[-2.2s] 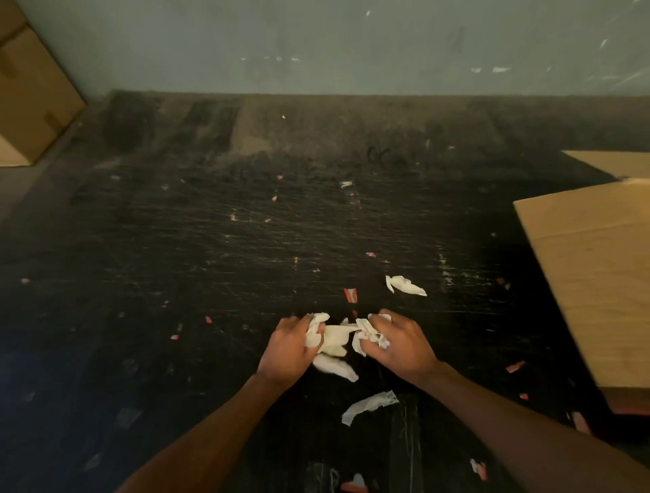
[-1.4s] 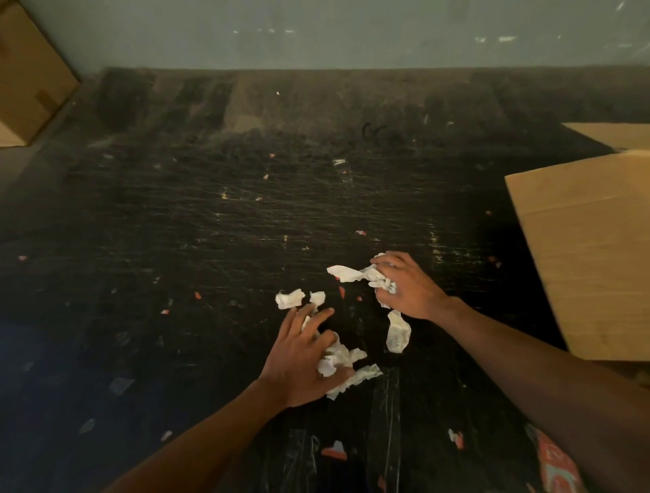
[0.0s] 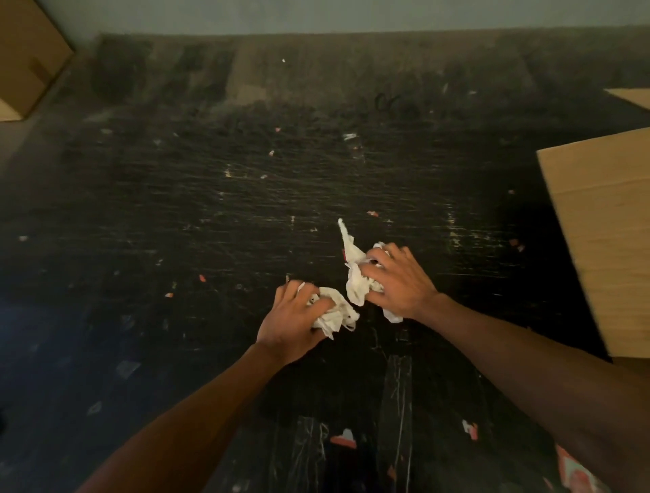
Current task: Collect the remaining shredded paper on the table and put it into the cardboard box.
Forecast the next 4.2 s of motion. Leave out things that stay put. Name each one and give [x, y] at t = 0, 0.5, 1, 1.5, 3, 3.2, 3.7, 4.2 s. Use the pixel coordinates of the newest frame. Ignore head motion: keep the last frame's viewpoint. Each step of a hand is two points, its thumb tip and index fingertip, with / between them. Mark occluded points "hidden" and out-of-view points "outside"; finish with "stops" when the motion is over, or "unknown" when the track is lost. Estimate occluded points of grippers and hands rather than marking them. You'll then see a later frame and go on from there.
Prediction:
bunch of white shredded paper: [332, 311] [327, 296] [264, 297] [243, 330] outside outside outside outside
bunch of white shredded paper: [364, 276] [368, 276] [360, 303] [374, 327] outside outside outside outside
left hand: [324, 332]/[330, 304] [320, 314]/[313, 285] [275, 304]/[259, 284] [255, 343]/[230, 319] outside outside outside outside
right hand: [365, 292]/[359, 270] [363, 289]/[359, 271] [353, 301]/[326, 273] [358, 322]/[347, 317] outside outside outside outside

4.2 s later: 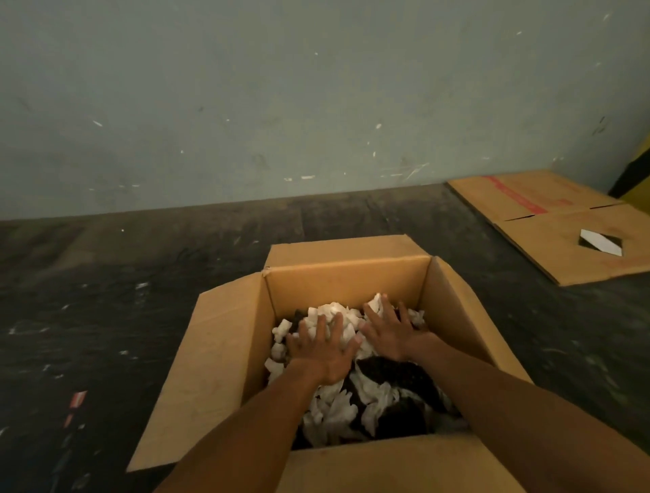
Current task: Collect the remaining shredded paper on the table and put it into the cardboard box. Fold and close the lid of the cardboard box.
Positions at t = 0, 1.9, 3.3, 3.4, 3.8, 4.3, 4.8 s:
cardboard box with red print: [350, 371] [350, 371] [280, 439] [275, 455] [264, 455] [273, 453] [280, 465]
left hand: [359, 338]/[339, 313] [363, 419]/[363, 373] [174, 428]/[159, 360] [170, 434]/[150, 369] [128, 469]/[111, 432] outside outside/[197, 436]
right hand: [366, 325]/[369, 304] [389, 417]/[393, 378] [510, 346]/[525, 319] [484, 333]/[489, 306] [304, 394]/[317, 362] [283, 444]/[310, 399] [292, 461]/[301, 420]

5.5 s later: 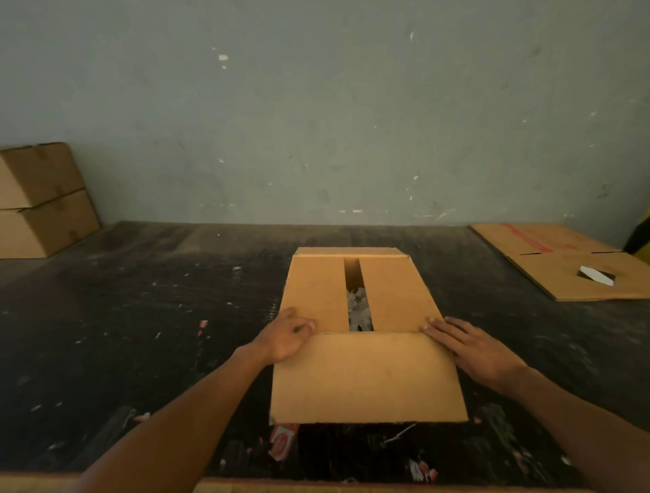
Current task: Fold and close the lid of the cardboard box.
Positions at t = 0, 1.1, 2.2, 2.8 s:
cardboard box with red print: [364, 333] [360, 320] stops
left hand: [314, 325]/[316, 321] [307, 295]/[286, 281] [308, 296]/[286, 282] [310, 287]/[298, 272]
right hand: [452, 359]/[425, 322] [414, 255]/[413, 258] [402, 277]/[402, 264] [392, 287]/[403, 275]

